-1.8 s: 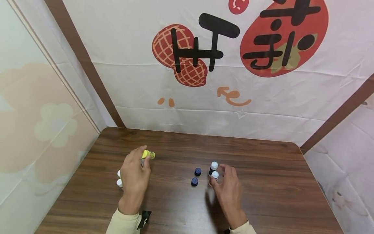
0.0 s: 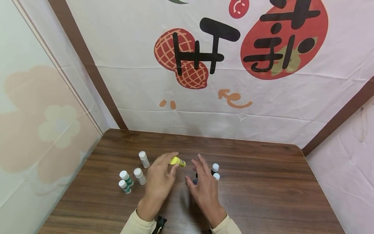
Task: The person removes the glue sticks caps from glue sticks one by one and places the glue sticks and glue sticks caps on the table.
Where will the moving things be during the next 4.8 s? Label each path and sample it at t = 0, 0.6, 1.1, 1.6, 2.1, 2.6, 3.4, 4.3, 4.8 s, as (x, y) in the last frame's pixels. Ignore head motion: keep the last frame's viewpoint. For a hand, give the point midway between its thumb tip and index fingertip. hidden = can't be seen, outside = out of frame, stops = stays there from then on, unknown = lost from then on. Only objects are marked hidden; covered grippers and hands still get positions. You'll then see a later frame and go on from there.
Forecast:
yellow glue stick: (181, 162) (188, 166) (191, 174) (194, 178) (194, 181) (194, 184) (212, 181) (229, 182) (226, 184)
yellow cap: (175, 161) (183, 164) (187, 170) (189, 173) (190, 174) (186, 168) (186, 180) (191, 190) (192, 194)
left hand: (171, 159) (179, 163) (183, 169) (185, 172) (186, 174) (182, 169) (182, 178) (185, 188) (186, 193)
right hand: (181, 169) (179, 169) (181, 171) (182, 174) (184, 178) (185, 184) (202, 182) (220, 181) (217, 182)

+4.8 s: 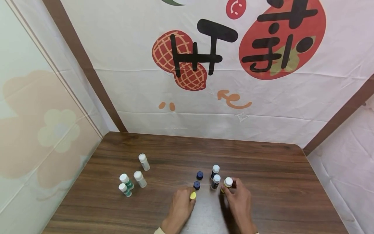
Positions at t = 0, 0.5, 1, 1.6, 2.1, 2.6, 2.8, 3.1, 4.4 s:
left hand: (187, 195) (186, 196) (185, 197) (185, 197) (186, 199) (179, 193) (174, 193) (161, 182) (134, 175)

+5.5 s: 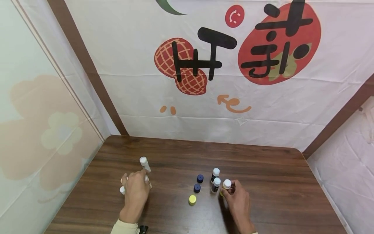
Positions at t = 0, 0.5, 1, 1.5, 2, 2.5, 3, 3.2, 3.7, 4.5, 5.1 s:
white glue stick: (148, 182) (156, 181) (162, 180) (168, 180) (185, 186) (197, 197) (202, 199) (206, 197) (217, 195) (219, 198) (218, 198)
clear cap: hidden (154, 177) (159, 177) (164, 176) (179, 183) (192, 192) (189, 189) (185, 187) (179, 188) hidden hidden
left hand: (140, 177) (149, 176) (156, 176) (161, 175) (178, 182) (190, 190) (188, 188) (183, 186) (177, 186) (174, 200) (174, 203)
right hand: (217, 187) (217, 186) (221, 186) (218, 182) (188, 189) (188, 193) (190, 194) (195, 193) (208, 192) (211, 196) (210, 197)

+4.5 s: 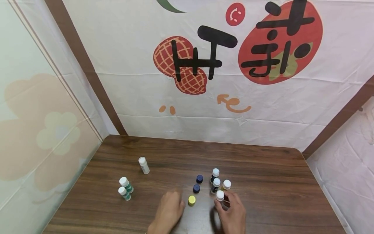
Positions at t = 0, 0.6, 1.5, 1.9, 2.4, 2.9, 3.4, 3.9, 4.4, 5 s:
left hand: (173, 201) (173, 204) (174, 204) (173, 204) (174, 204) (174, 204) (168, 193) (147, 171) (141, 163) (143, 166)

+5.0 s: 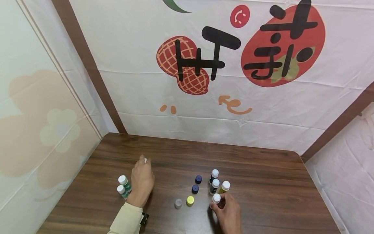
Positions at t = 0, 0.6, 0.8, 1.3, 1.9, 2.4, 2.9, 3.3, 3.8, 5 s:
white glue stick: (146, 162) (150, 167) (151, 169) (155, 174) (164, 177) (167, 176) (171, 174) (179, 178) (187, 191) (198, 211)
clear cap: (144, 161) hidden hidden hidden hidden (163, 174) (163, 173) (168, 176) (177, 188) (190, 205)
left hand: (142, 165) (143, 167) (144, 167) (146, 167) (154, 172) (157, 173) (159, 173) (164, 177) (173, 188) (186, 203)
right hand: (207, 201) (207, 201) (207, 201) (207, 201) (207, 201) (207, 201) (213, 196) (205, 193) (191, 197) (185, 205)

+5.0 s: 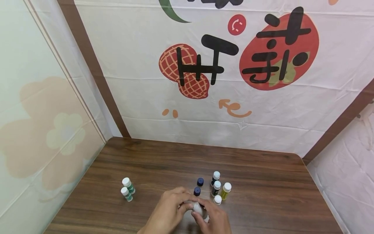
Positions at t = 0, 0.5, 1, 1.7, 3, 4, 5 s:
white glue stick: (200, 211) (200, 208) (213, 205) (233, 205) (229, 208) stops
clear cap: (192, 204) (185, 200) (179, 196) (175, 213) hidden hidden hidden
left hand: (188, 202) (185, 195) (175, 195) (173, 213) (171, 222) stops
right hand: (187, 205) (191, 206) (203, 203) (223, 205) (219, 207) stops

